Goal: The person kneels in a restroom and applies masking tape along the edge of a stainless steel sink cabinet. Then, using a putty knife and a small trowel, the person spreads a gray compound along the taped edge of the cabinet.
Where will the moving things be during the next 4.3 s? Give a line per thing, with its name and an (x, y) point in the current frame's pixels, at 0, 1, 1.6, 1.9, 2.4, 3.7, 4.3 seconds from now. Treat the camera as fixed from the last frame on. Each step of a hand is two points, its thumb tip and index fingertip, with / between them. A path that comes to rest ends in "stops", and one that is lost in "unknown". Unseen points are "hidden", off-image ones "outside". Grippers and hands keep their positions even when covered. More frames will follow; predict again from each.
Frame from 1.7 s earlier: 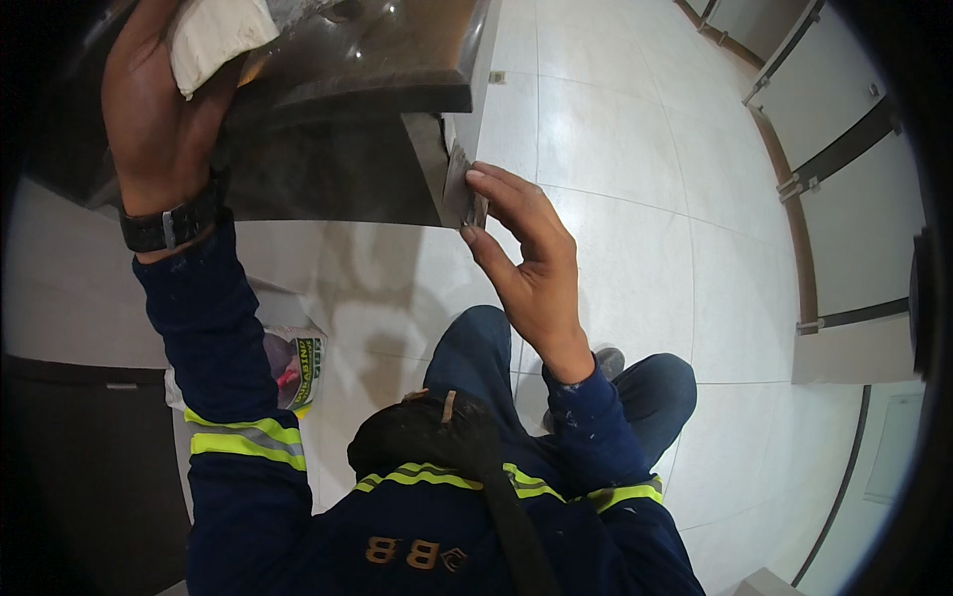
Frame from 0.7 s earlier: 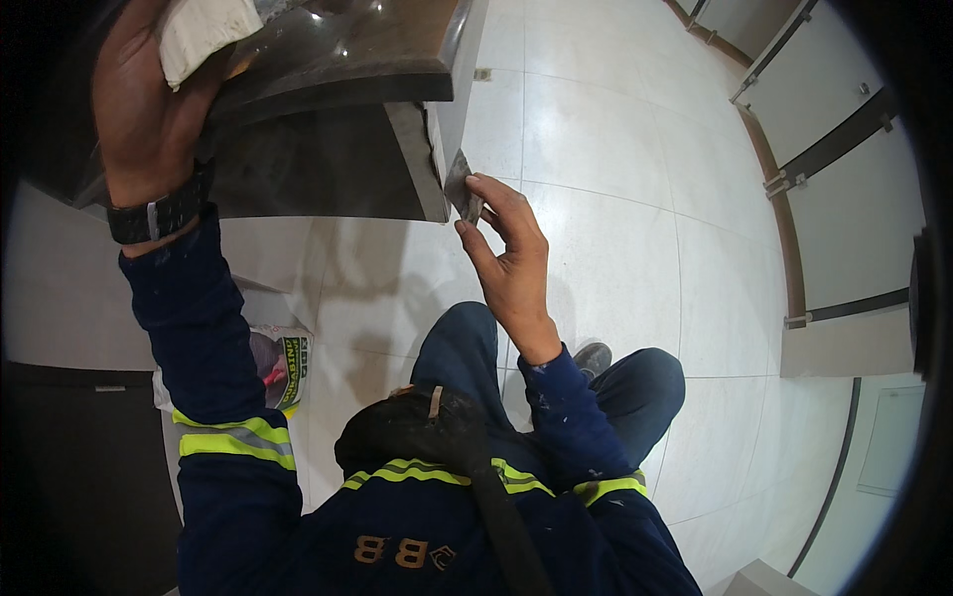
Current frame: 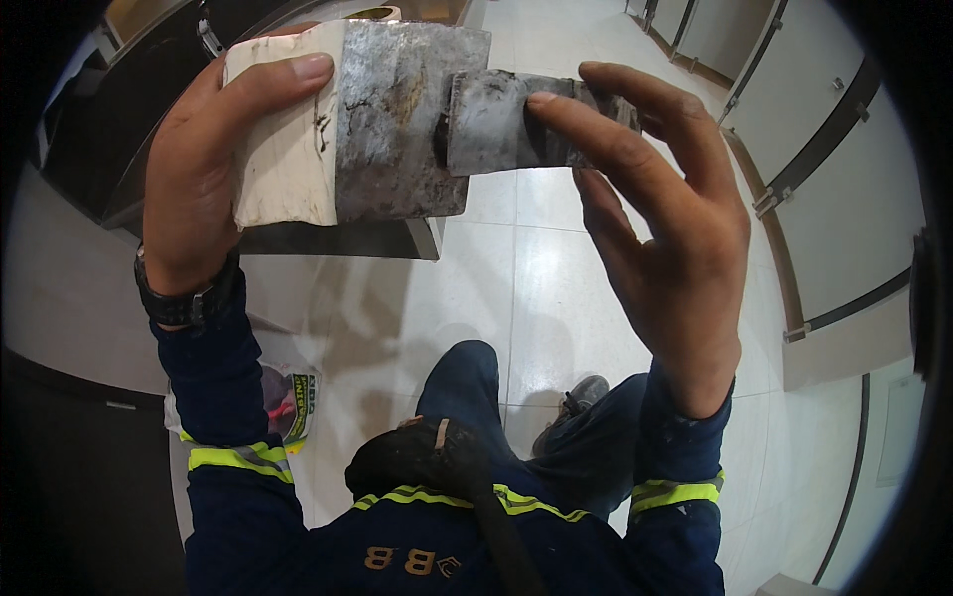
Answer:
wide scraper with white handle: (357, 122) (257, 90) (230, 96) (234, 100) (242, 106) hidden (235, 101)
narrow metal putty blade: (536, 122) (446, 253) (451, 252) (463, 244) (479, 235) (465, 221) (453, 212)
left hand: (282, 68)/(320, 40) (259, 5)/outside (246, 4)/outside unknown
right hand: (593, 162)/(551, 108) (452, 287)/(449, 241) (457, 283)/(455, 244) (469, 276)/(472, 235) (492, 274)/(497, 220) (485, 210)/(466, 186) (473, 202)/(454, 179)

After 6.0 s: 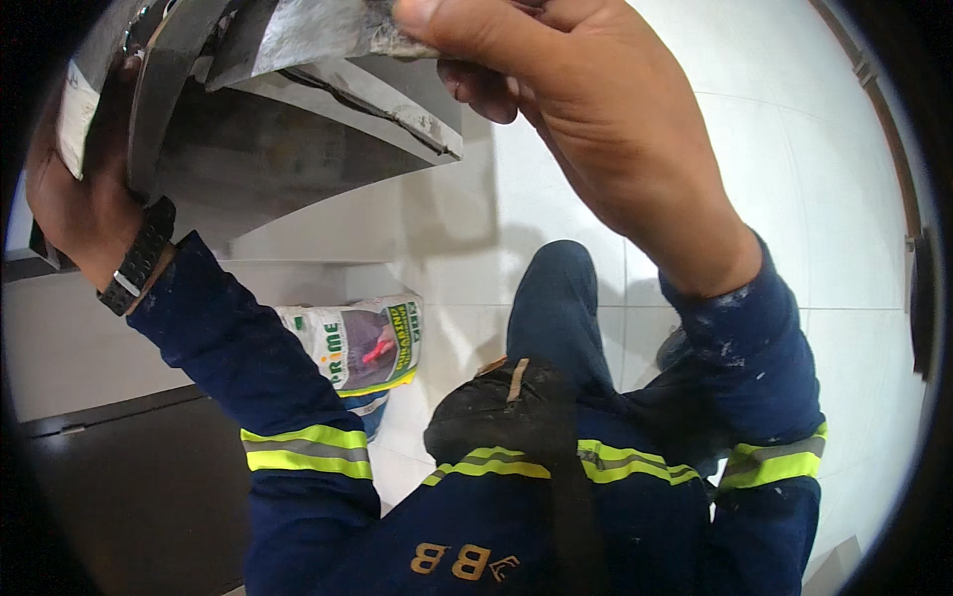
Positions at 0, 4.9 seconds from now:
narrow metal putty blade: (328, 33) (419, 148)
right hand: outside (438, 233)/(416, 159)

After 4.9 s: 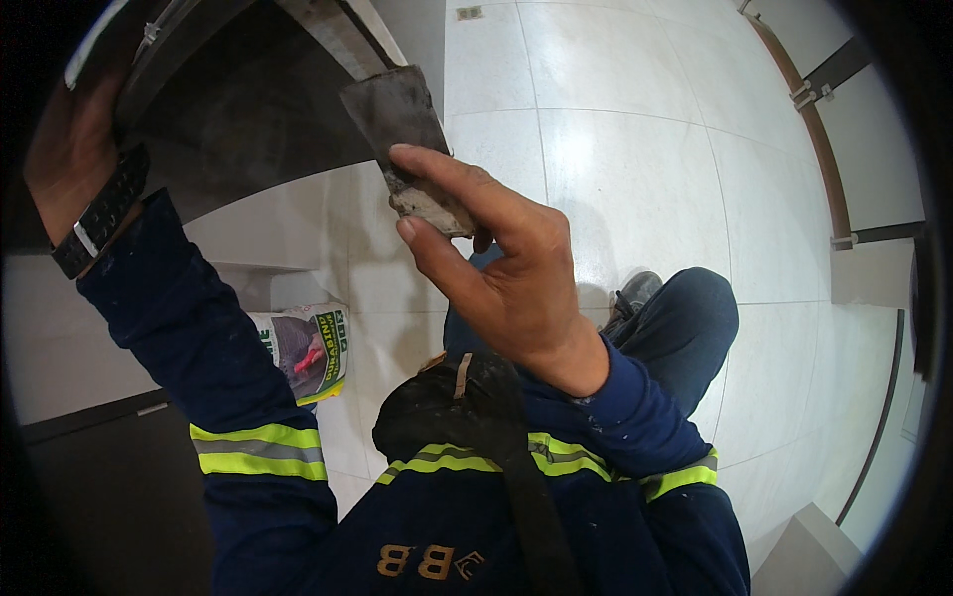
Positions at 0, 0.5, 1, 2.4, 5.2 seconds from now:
narrow metal putty blade: (407, 149) (431, 182) (452, 210) (552, 89) (506, 159)
right hand: (412, 232)/(403, 159) (433, 247)/(431, 182) (455, 260)/(449, 208) (609, 99)/(573, 72) (539, 196)/(503, 150)

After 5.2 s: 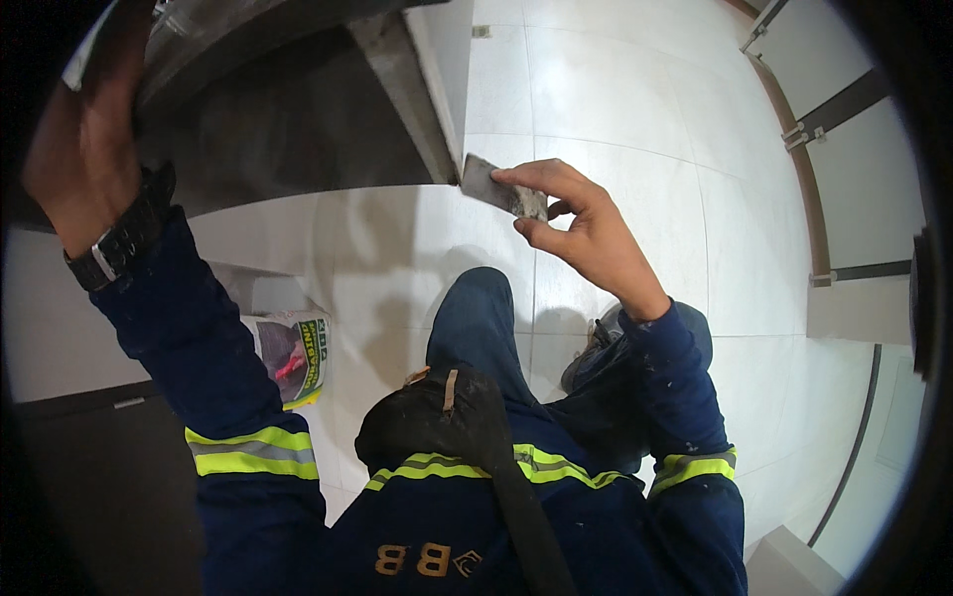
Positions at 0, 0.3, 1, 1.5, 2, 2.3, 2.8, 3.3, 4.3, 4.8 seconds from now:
wide scraper with white handle: hidden hidden (479, 292) (208, 260) (310, 276) (346, 283) (372, 281) (258, 287) hidden hidden
narrow metal putty blade: (503, 188) (555, 187) (550, 253) (553, 187) (614, 193) (611, 226) (569, 197) (548, 66) outside outside
right hand: (531, 225)/(501, 180) (574, 228)/(555, 177) (575, 291)/(555, 241) (579, 247)/(580, 181) (627, 278)/(644, 195) (642, 256)/(655, 179) (604, 207)/(612, 182) (579, 125)/(586, 92) outside outside

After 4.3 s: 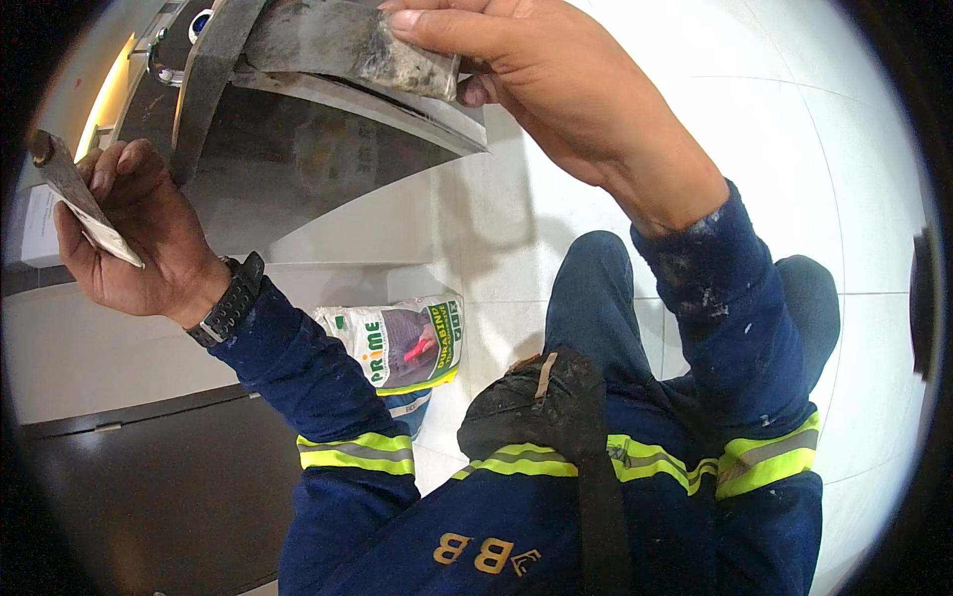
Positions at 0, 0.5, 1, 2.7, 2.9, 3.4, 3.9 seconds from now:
wide scraper with white handle: (80, 197) (81, 198) (82, 189) (91, 108) (91, 112) (113, 147) (137, 165)
narrow metal putty blade: (350, 48) (353, 38) (382, 25) (395, 117) (444, 105) (457, 7) outside
left hand: (54, 227)/(61, 191) (52, 229)/(57, 188) (54, 224)/(59, 169) (58, 165)/(86, 90) (58, 170)/(84, 94) (93, 121)/(97, 69) (71, 157)/(79, 93)
right hand: (394, 15)/(367, 47) (397, 4)/(368, 35) outside/(405, 9) (417, 168)/(447, 149) (490, 120)/(483, 103) outside outside

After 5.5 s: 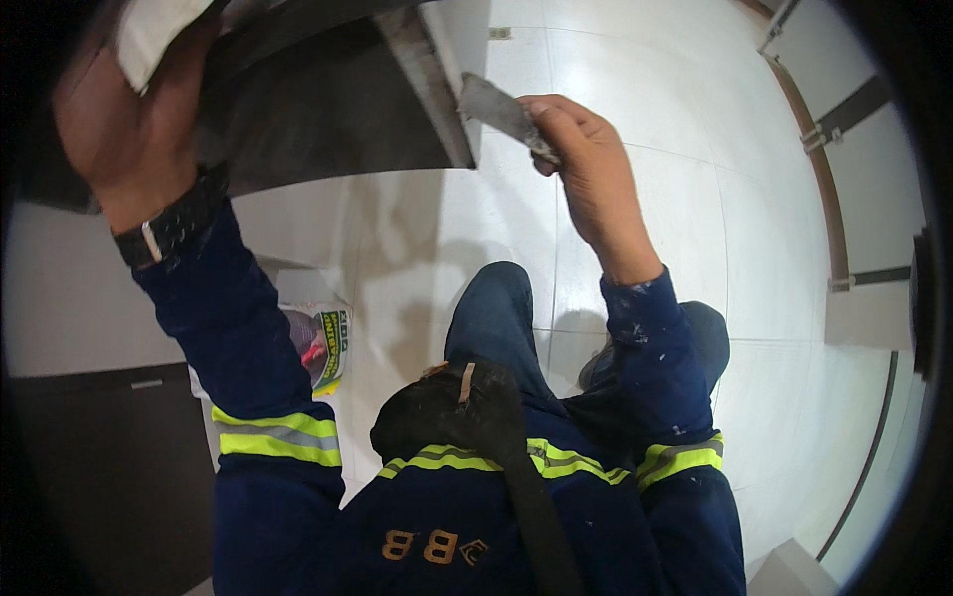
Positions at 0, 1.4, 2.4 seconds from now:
wide scraper with white handle: (164, 22) outside hidden
narrow metal putty blade: (508, 116) (492, 119) (481, 169)
right hand: (535, 106)/(507, 110) (523, 106)/(499, 119) (499, 222)/(503, 169)

